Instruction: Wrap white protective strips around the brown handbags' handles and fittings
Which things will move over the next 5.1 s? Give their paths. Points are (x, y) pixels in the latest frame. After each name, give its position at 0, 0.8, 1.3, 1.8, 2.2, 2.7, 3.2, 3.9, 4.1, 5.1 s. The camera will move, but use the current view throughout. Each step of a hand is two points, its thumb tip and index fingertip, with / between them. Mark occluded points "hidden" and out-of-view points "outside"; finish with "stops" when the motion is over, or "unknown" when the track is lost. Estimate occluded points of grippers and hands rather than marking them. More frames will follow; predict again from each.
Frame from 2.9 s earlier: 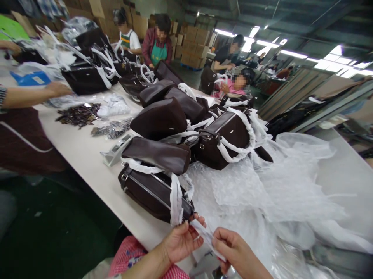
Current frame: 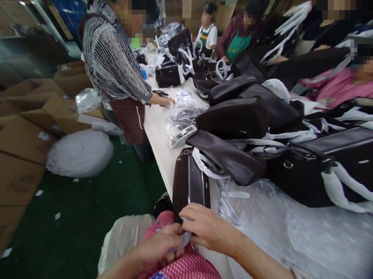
white protective strip: (183, 241) (169, 241) (176, 229) (178, 231) (168, 240) (178, 227) (177, 223) (175, 224) (176, 228) (182, 227)
left hand: (188, 242)/(186, 238) (171, 236)/(174, 246) (178, 228)/(183, 234) (180, 231)/(178, 221) (175, 222)/(175, 220) (180, 218)/(180, 228) (177, 224)/(180, 231) (176, 223)/(177, 227) (178, 227)/(176, 236) (190, 227)/(185, 226)
right hand: (189, 245)/(186, 233) (182, 226)/(180, 223) (180, 228)/(177, 221) (180, 233)/(173, 223) (178, 223)/(175, 221) (179, 218)/(176, 217) (187, 223)/(175, 218) (183, 222)/(177, 221) (183, 224)/(178, 221) (192, 233)/(185, 236)

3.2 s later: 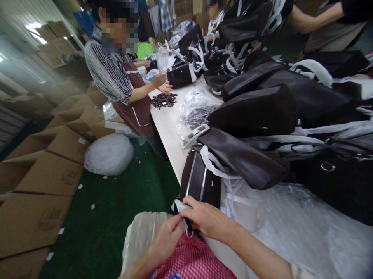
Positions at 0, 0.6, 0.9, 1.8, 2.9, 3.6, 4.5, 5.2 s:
dark brown handbag with wrapped handles: (200, 180) (202, 179) (202, 179) (204, 185) (206, 189) (202, 186) (203, 186) (219, 190)
white protective strip: (186, 223) (185, 224) (184, 228) (190, 228) (191, 234) (188, 231) (189, 231) (237, 260)
left hand: (186, 224)/(189, 231) (185, 223)/(187, 227) (187, 228)/(184, 236) (198, 229)/(194, 227) (199, 235)/(191, 232) (192, 230)/(186, 234) (194, 230)/(188, 228) unknown
right hand: (196, 225)/(184, 218) (192, 223)/(186, 221) (192, 225)/(187, 221) (201, 236)/(193, 237) (199, 234)/(195, 241) (198, 231)/(196, 238) (196, 228)/(195, 236) (245, 248)/(238, 243)

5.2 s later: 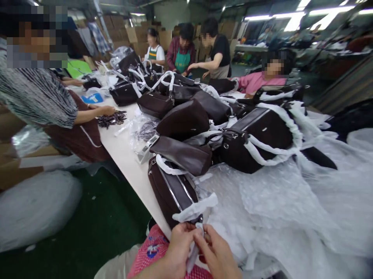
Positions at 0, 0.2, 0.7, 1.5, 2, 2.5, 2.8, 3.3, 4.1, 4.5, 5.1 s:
dark brown handbag with wrapped handles: (173, 192) (177, 193) (178, 187) (178, 182) (176, 181) (177, 180) (179, 179) (183, 178) (180, 179) stops
white protective strip: (194, 248) (207, 245) (215, 230) (217, 224) (213, 218) (220, 221) (232, 225) (225, 209) (225, 210) (221, 212) (228, 227)
right hand: (196, 233)/(194, 232) (206, 229)/(202, 229) (219, 237)/(210, 232) (214, 231)/(218, 224) (218, 226)/(213, 224) (222, 225)/(221, 216) (215, 222)/(212, 221) (220, 205)/(217, 207) (217, 205)/(214, 203) (215, 203)/(210, 205) (215, 209)/(212, 210)

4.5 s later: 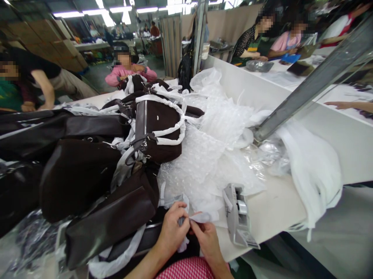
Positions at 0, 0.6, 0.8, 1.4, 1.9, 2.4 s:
white protective strip: (198, 218) (210, 223) (208, 220) (199, 217) (191, 215) (185, 220)
left hand: (185, 219)/(189, 224) (189, 225)/(194, 227) (190, 227)/(197, 230) (189, 227)/(194, 230) (183, 219)/(187, 224) (186, 220)/(185, 224)
right hand: (190, 219)/(189, 223) (193, 224)/(193, 225) (193, 225)/(192, 225) (193, 224)/(195, 224) (192, 228)/(188, 220) (187, 221)/(181, 217)

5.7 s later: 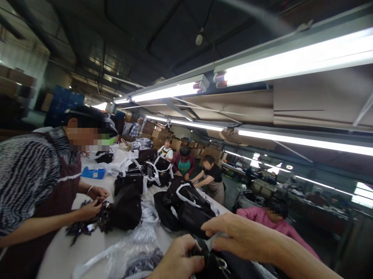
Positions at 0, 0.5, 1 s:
dark brown handbag with wrapped handles: (219, 265) (222, 276) (202, 275)
left hand: (200, 268)/(201, 259) (202, 277)/(202, 269) (200, 276)/(200, 272)
right hand: (216, 240)/(204, 237) (214, 245)/(215, 260) (217, 274)/outside

